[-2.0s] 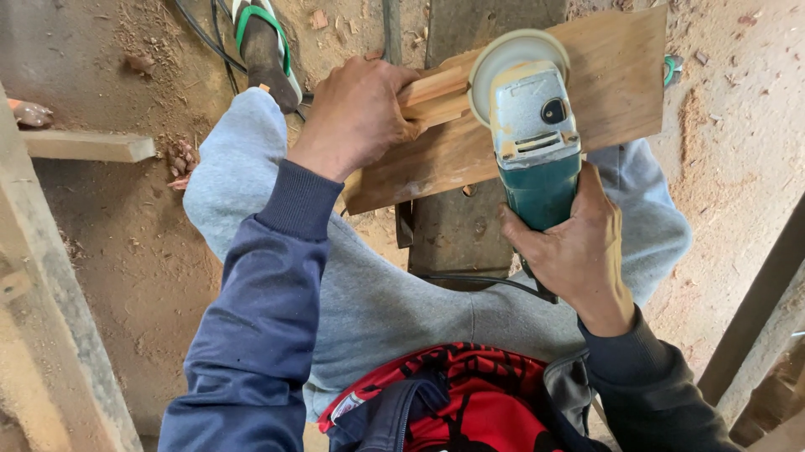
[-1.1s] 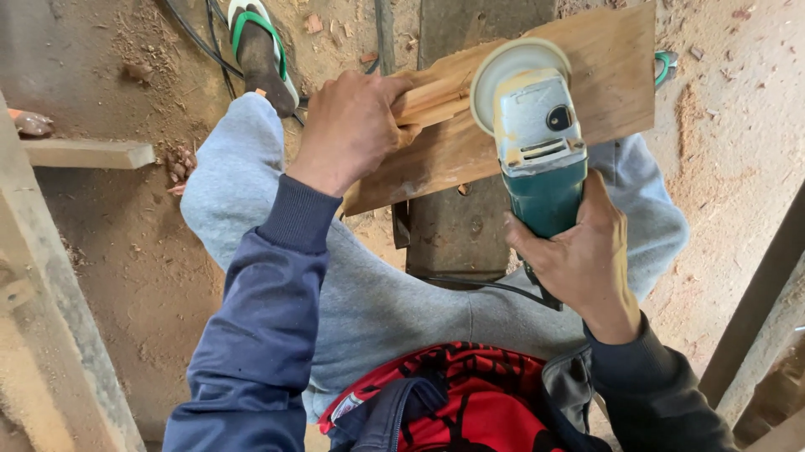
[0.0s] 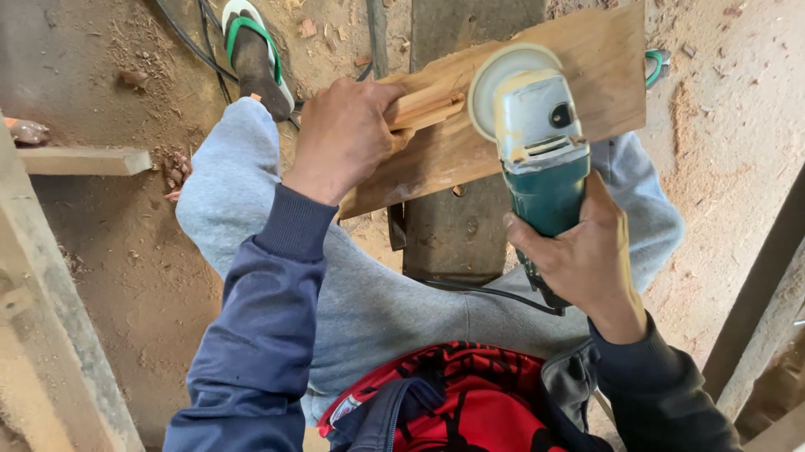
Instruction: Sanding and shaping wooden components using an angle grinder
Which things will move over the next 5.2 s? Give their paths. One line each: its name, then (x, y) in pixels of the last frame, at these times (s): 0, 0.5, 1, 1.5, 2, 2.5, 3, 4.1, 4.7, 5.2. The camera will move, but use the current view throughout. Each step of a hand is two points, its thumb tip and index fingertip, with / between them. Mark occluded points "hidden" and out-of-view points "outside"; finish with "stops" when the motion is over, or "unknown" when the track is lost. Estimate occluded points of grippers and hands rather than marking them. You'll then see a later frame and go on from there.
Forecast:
teal and silver angle grinder: (543, 152) (525, 150) (536, 138) (518, 136) (543, 163) (523, 162) (524, 160) (528, 190) (550, 188) (529, 191)
small wooden block with tenon: (407, 110) (403, 106) (401, 100) (397, 101) (412, 124) (410, 128) (411, 126) (426, 149) stops
left hand: (371, 119)/(394, 118) (403, 126)/(411, 85) (397, 131)/(397, 102) (400, 123)/(399, 100) (405, 140)/(409, 125) (393, 144)/(414, 115) (382, 147)/(414, 111) (398, 153)/(426, 123) (399, 149)/(425, 125) (406, 152)/(425, 127)
right hand: (513, 216)/(551, 186) (503, 218)/(543, 189) (506, 202)/(546, 175) (494, 204)/(538, 176) (516, 228)/(554, 197) (507, 228)/(552, 191) (507, 227)/(553, 194) (516, 253)/(556, 219) (526, 249)/(564, 221) (514, 254)/(556, 229)

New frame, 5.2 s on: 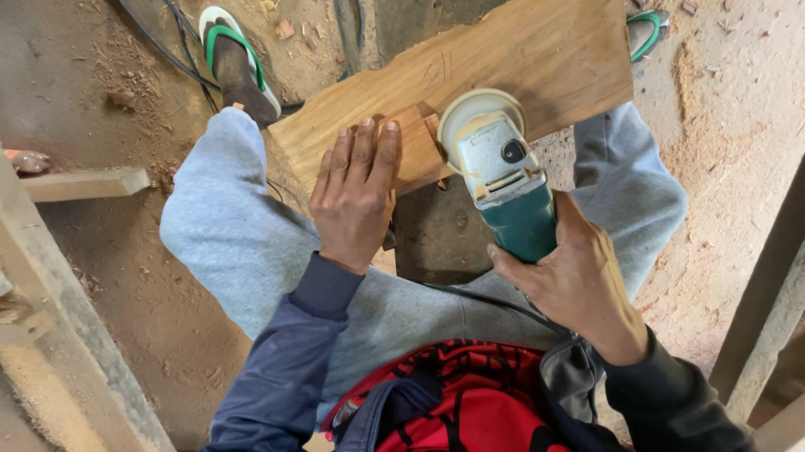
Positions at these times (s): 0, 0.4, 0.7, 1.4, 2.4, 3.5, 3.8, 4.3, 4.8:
teal and silver angle grinder: (506, 182) (550, 170) (528, 160) (515, 151) (494, 133) (505, 148) (524, 138) (605, 133) (636, 164)
small wooden block with tenon: (398, 153) (393, 142) (383, 128) (381, 127) (366, 101) (370, 120) (376, 121) (383, 148) (373, 166)
left hand: (374, 154)/(391, 126) (371, 154)/(387, 120) (375, 146)/(380, 114) (377, 146)/(377, 109) (368, 125)/(370, 90) (350, 134)/(371, 117) (358, 132)/(376, 108) (424, 166)/(336, 100) (324, 173)/(408, 136)
right hand: (495, 249)/(537, 220) (517, 233)/(552, 201) (503, 230)/(546, 201) (498, 222)/(543, 189) (480, 204)/(520, 165) (487, 219)/(524, 184) (497, 207)/(526, 164) (562, 195)/(581, 178) (597, 222)/(591, 219)

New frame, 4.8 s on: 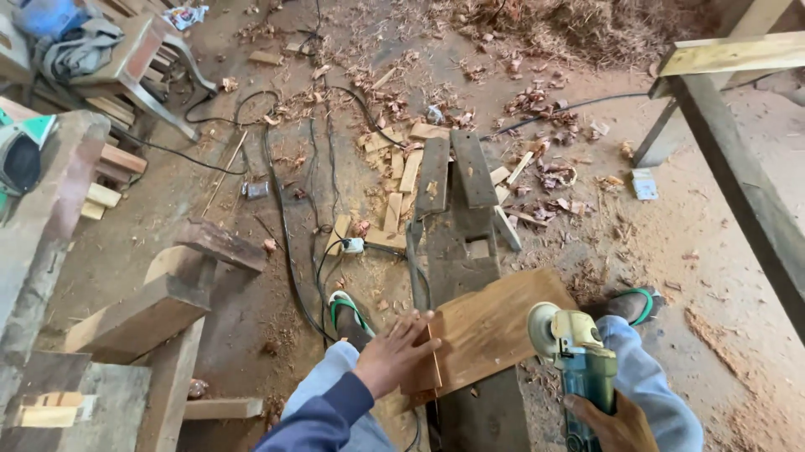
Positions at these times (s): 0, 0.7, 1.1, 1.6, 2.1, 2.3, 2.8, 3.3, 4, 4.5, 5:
teal and silver angle grinder: (584, 357) (559, 365) (554, 353) (553, 376) (518, 380) (509, 378) (505, 376) (519, 367) (506, 374) (518, 365) (505, 356)
small wooden block with tenon: (421, 358) (426, 360) (437, 353) (444, 356) (441, 352) (440, 351) (438, 351) (440, 352) (438, 351) (439, 351) (441, 345)
left hand: (393, 361)/(441, 340) (421, 373)/(426, 354) (423, 369)/(436, 337) (432, 374)/(437, 334) (432, 358)/(434, 328) (432, 358)/(433, 328) (434, 359)/(433, 328) (430, 362)/(433, 329) (433, 362)/(433, 330) (423, 368)/(433, 327) (431, 363)/(434, 325)
right hand: (571, 397)/(577, 404) (544, 404)/(556, 412) (541, 399)/(553, 399) (534, 422)/(559, 395) (503, 421)/(525, 386) (497, 417)/(521, 390) (495, 415)/(519, 394) (503, 407)/(526, 370) (496, 416)/(520, 398) (503, 404)/(523, 373) (492, 397)/(515, 373)

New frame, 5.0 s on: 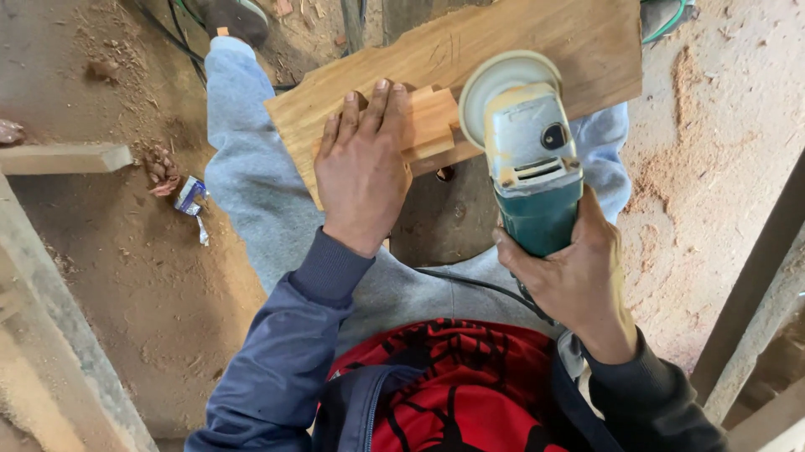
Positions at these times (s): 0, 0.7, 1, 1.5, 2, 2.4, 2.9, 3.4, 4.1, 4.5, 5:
teal and silver angle grinder: (535, 171) (567, 149) (538, 127) (512, 117) (505, 121) (531, 110) (510, 97) (496, 91) (522, 120) (510, 120) (556, 114)
small wooden block with tenon: (407, 126) (402, 112) (389, 85) (389, 78) (390, 79) (390, 81) (387, 70) (386, 65) (393, 87) (394, 89) (398, 97)
left hand: (389, 154)/(397, 88) (382, 119)/(393, 95) (384, 100)/(398, 73) (364, 93)/(361, 106) (387, 100)/(367, 103) (395, 95)/(387, 82) (405, 109)/(378, 78) (408, 108)/(382, 81) (377, 76)/(407, 59) (401, 103)/(393, 76) (384, 99)/(396, 71)
right hand: (499, 233)/(543, 198) (519, 209)/(570, 168) (494, 184)/(543, 128) (480, 176)/(529, 137) (477, 180)/(528, 148) (493, 168)/(541, 121) (480, 159)/(529, 119) (474, 154)/(520, 114) (491, 185)/(535, 148) (484, 187)/(532, 147) (507, 179)/(555, 123)

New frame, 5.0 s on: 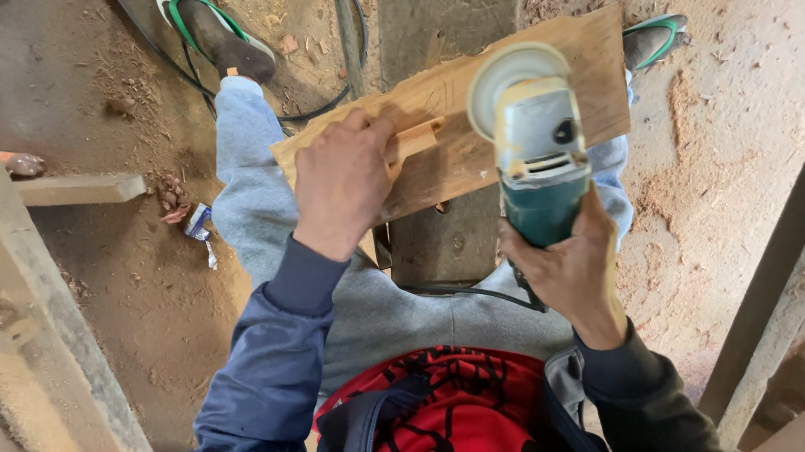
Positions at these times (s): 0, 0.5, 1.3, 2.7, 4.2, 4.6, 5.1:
teal and silver angle grinder: (542, 163) (531, 197) (514, 196) (485, 133) (526, 129) (591, 187) (542, 235)
small wooden block with tenon: (395, 143) (402, 153) (404, 152) (383, 109) (385, 120) (401, 157) (414, 180)
left hand: (382, 146)/(392, 120) (394, 163)/(388, 144) (394, 175)/(389, 146) (403, 145)/(379, 114) (402, 149)/(386, 117) (417, 230)/(402, 113) (389, 194)/(413, 153)
right hand: (498, 222)/(541, 171) (495, 251)/(537, 205) (488, 250)/(531, 218) (462, 190)/(510, 161) (488, 194)/(532, 145) (545, 246)/(573, 223) (509, 290)/(553, 264)

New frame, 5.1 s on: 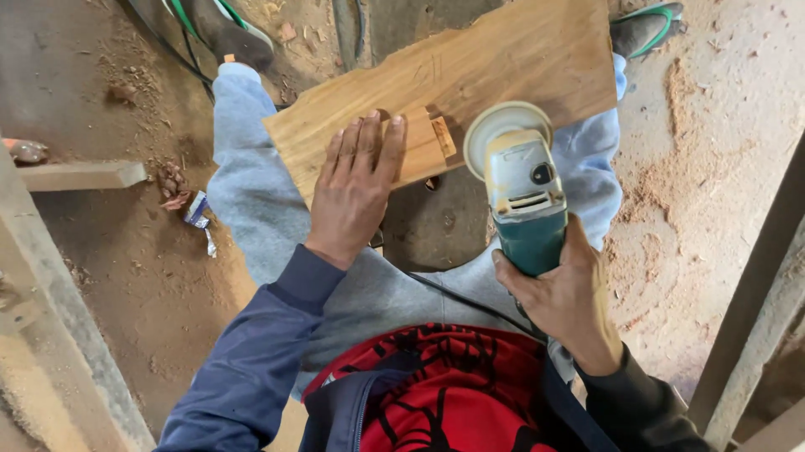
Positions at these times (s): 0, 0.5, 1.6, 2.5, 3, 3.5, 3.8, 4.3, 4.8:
teal and silver angle grinder: (526, 202) (506, 199) (515, 192) (545, 179) (505, 184) (505, 181) (545, 158) (502, 144) (497, 147)
small wooden block with tenon: (400, 149) (398, 150) (401, 147) (398, 142) (394, 140) (395, 140) (386, 123) (376, 110) (377, 109)
left hand: (376, 164)/(398, 120) (367, 164)/(400, 118) (374, 166)/(401, 119) (373, 162)/(401, 105) (377, 157)/(403, 105) (378, 156)/(404, 105) (376, 146)/(384, 111) (350, 119)/(381, 101) (365, 125)/(380, 103)
right hand: (493, 256)/(536, 231) (483, 250)/(525, 214) (483, 248)/(528, 214) (503, 231)/(546, 204) (484, 238)/(526, 206) (485, 241)/(527, 207) (492, 204)/(543, 172) (476, 205)/(517, 164) (473, 207)/(515, 172)

